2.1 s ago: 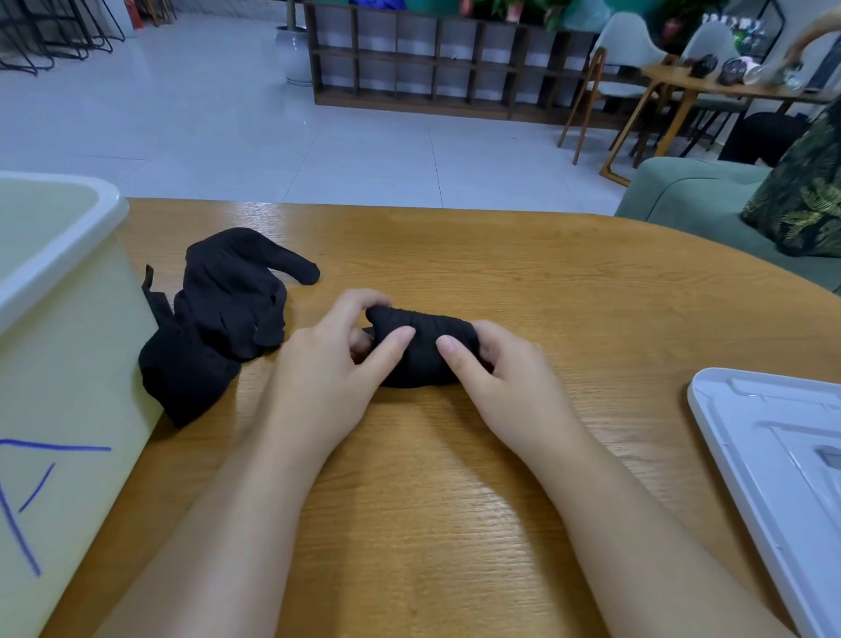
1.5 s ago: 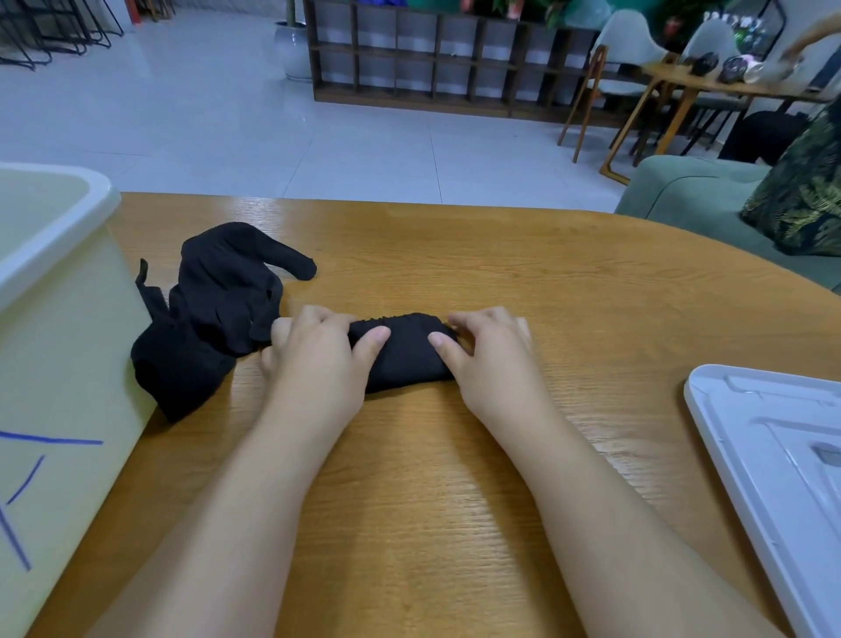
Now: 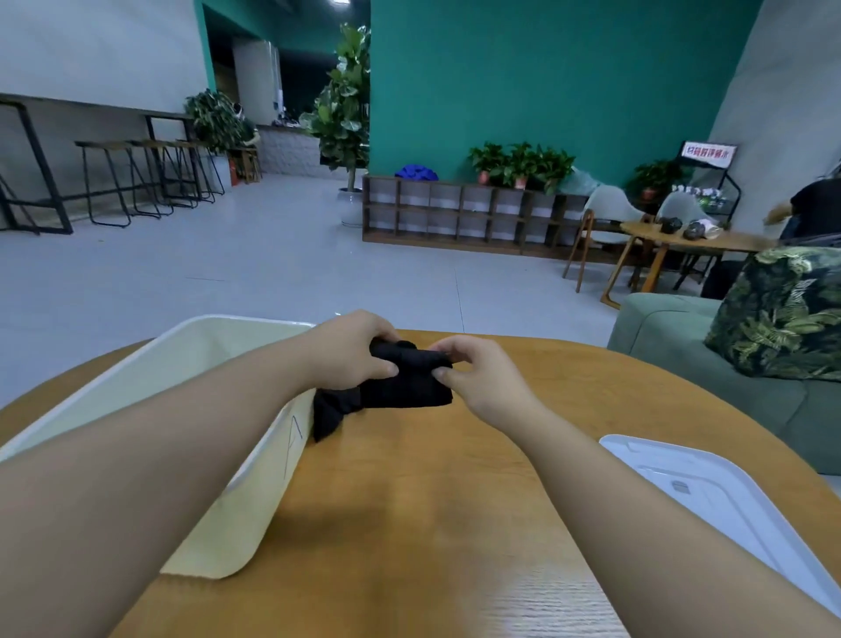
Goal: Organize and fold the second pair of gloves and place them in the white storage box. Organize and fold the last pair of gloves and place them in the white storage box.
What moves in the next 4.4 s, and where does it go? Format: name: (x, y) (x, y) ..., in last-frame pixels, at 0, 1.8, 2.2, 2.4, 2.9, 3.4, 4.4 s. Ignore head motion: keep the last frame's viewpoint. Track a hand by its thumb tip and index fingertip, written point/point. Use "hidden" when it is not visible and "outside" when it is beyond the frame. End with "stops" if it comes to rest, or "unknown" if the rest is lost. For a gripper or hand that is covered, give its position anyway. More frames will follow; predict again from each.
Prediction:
folded pair of black gloves: (409, 375) (227, 447) (217, 456) (216, 456) (214, 455) (201, 449) (201, 449)
left hand: (397, 367)/(401, 364) (210, 446)/(226, 434) (207, 446)/(225, 427) (205, 447)/(221, 427) (195, 445)/(194, 447) (190, 427)/(196, 434) (423, 437)/(428, 400)
right hand: (438, 368)/(421, 356) (249, 436)/(244, 431) (239, 443)/(241, 432) (244, 433)/(252, 432) (257, 428)/(262, 451) (251, 399)/(255, 410) (448, 421)/(432, 412)

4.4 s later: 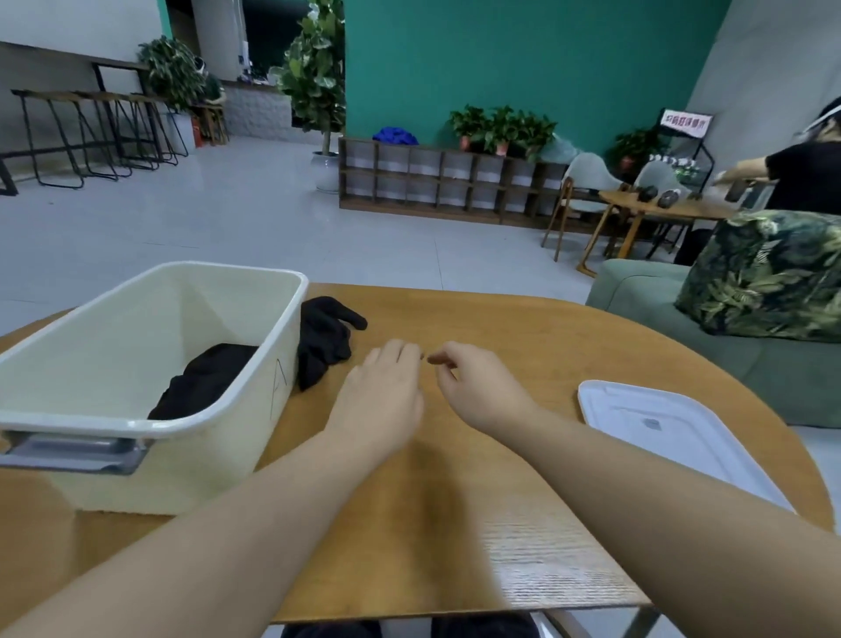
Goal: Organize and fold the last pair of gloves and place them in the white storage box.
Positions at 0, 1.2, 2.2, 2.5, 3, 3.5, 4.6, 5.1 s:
black glove: (311, 362) (306, 344) (394, 344) (384, 337) (379, 337) (358, 333) (376, 322) (433, 334)
black glove: (328, 325) (328, 325) (417, 400) (414, 407) (439, 361) (440, 367) (436, 380) (436, 380)
left hand: (416, 378)/(420, 344) (373, 355)/(345, 349) (397, 339)/(389, 366) (365, 346)/(376, 334) (359, 352)/(371, 342) (371, 348)/(367, 338) (371, 326)/(369, 322) (418, 351)/(428, 332)
right hand: (442, 362)/(425, 356) (440, 368)/(460, 345) (455, 371)/(431, 366) (444, 373)/(443, 366) (488, 350)/(490, 351) (459, 357)/(463, 384) (429, 368)/(418, 350) (449, 333)/(434, 327)

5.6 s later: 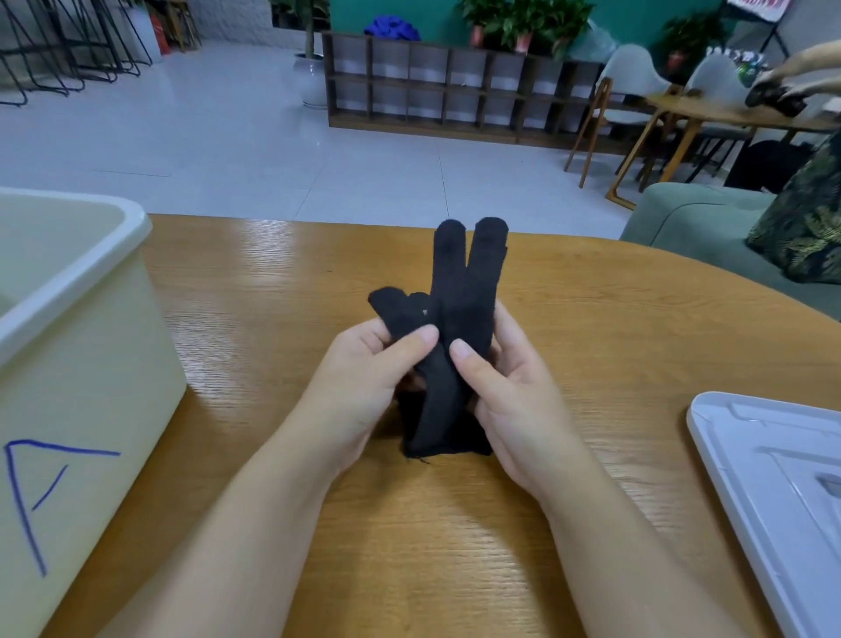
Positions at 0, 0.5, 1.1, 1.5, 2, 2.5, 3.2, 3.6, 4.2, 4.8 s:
black glove: (449, 329) (428, 356) (433, 377) (435, 374) (430, 375) (423, 366) (417, 381) (426, 384) (426, 388) (429, 390)
black glove: (453, 437) (453, 437) (453, 437) (453, 437) (453, 437) (423, 386) (413, 397) (425, 399) (430, 400) (430, 414)
left hand: (436, 325)/(454, 329) (399, 337)/(403, 287) (384, 347)/(356, 295) (380, 337)/(358, 305) (366, 345)/(356, 306) (369, 335)/(358, 313) (351, 340)/(347, 339) (407, 356)/(392, 311) (403, 365)/(422, 335) (424, 448)/(434, 358)
right hand: (444, 344)/(450, 276) (468, 378)/(448, 303) (465, 368)/(456, 331) (449, 377)/(472, 317) (456, 362)/(460, 339) (396, 430)/(389, 404) (412, 402)/(394, 352) (414, 401)/(395, 355) (451, 383)/(420, 360) (447, 438)/(416, 366)

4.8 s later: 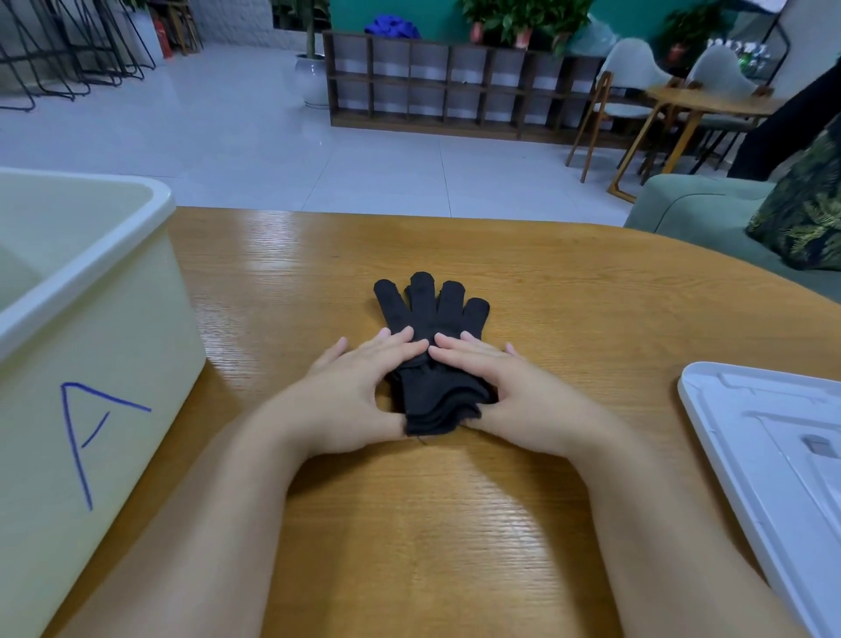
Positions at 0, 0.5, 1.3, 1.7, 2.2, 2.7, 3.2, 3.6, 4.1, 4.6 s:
black glove: (432, 362) (431, 339) (435, 353) (436, 354) (437, 356) (431, 346) (430, 352) (430, 368) (432, 369) (457, 374)
black glove: (432, 368) (431, 346) (435, 357) (436, 358) (437, 360) (431, 349) (430, 355) (430, 370) (432, 371) (457, 379)
left hand: (428, 414)/(437, 332) (415, 330)/(401, 371) (432, 386)/(440, 318) (433, 378)/(443, 350) (430, 349)/(426, 342) (412, 314)/(403, 296) (406, 322)/(385, 353) (414, 341)/(420, 325) (412, 356)/(427, 317) (407, 350)/(451, 324)
right hand: (450, 406)/(420, 339) (441, 335)/(453, 331) (446, 385)/(444, 321) (453, 379)/(438, 357) (455, 359)/(480, 383) (456, 325)/(452, 341) (454, 333)/(456, 326) (452, 355)/(439, 328) (456, 356)/(445, 347) (493, 332)/(477, 320)

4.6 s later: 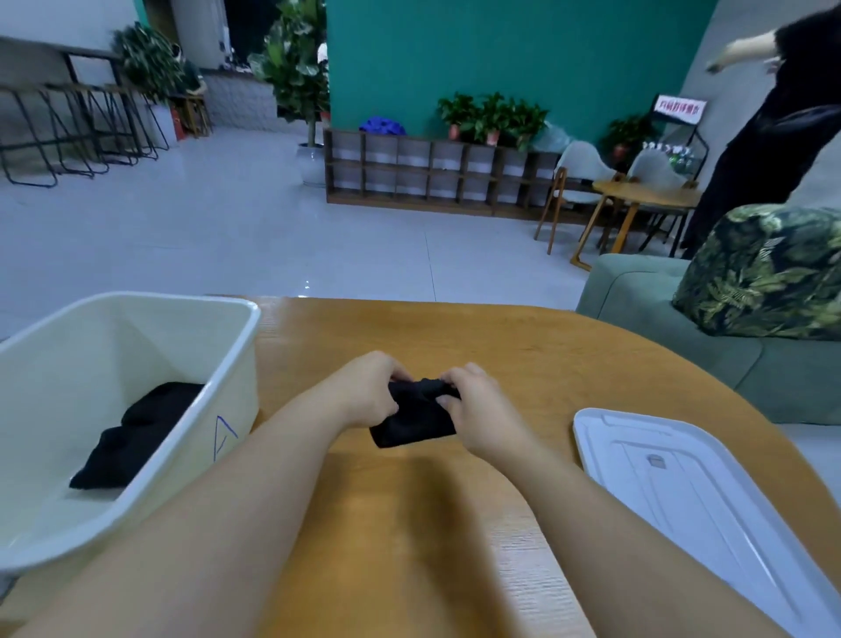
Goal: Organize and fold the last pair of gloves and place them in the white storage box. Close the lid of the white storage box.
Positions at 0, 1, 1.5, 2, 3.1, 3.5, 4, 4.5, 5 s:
folded pair of black gloves: (121, 456) (121, 456) (121, 456) (121, 456) (368, 446) (382, 444) (382, 444) (382, 444) hidden
black glove: (417, 412) outside outside (306, 461) (306, 461) (306, 461) (306, 461) (306, 461) hidden
black glove: (417, 414) outside outside (305, 464) (305, 464) (305, 464) (305, 464) (305, 464) hidden
white storage box marked A: (118, 428) (118, 428) (118, 428) (118, 428) (313, 473) (333, 493) (337, 584) stops
white plastic box lid: (690, 506) (690, 506) (690, 506) (690, 506) (690, 506) (674, 498) (509, 300) (409, 282) (361, 379)
left hand: (391, 400)/(417, 385) outside/(38, 361) (54, 490)/(102, 460) (89, 446)/(79, 433) (301, 483)/(356, 482) (306, 474)/(355, 469) (346, 364)/(305, 275) (257, 205)/(274, 232) (238, 350)/(240, 368)
right hand: (441, 389)/(433, 382) (90, 351)/(75, 348) unknown

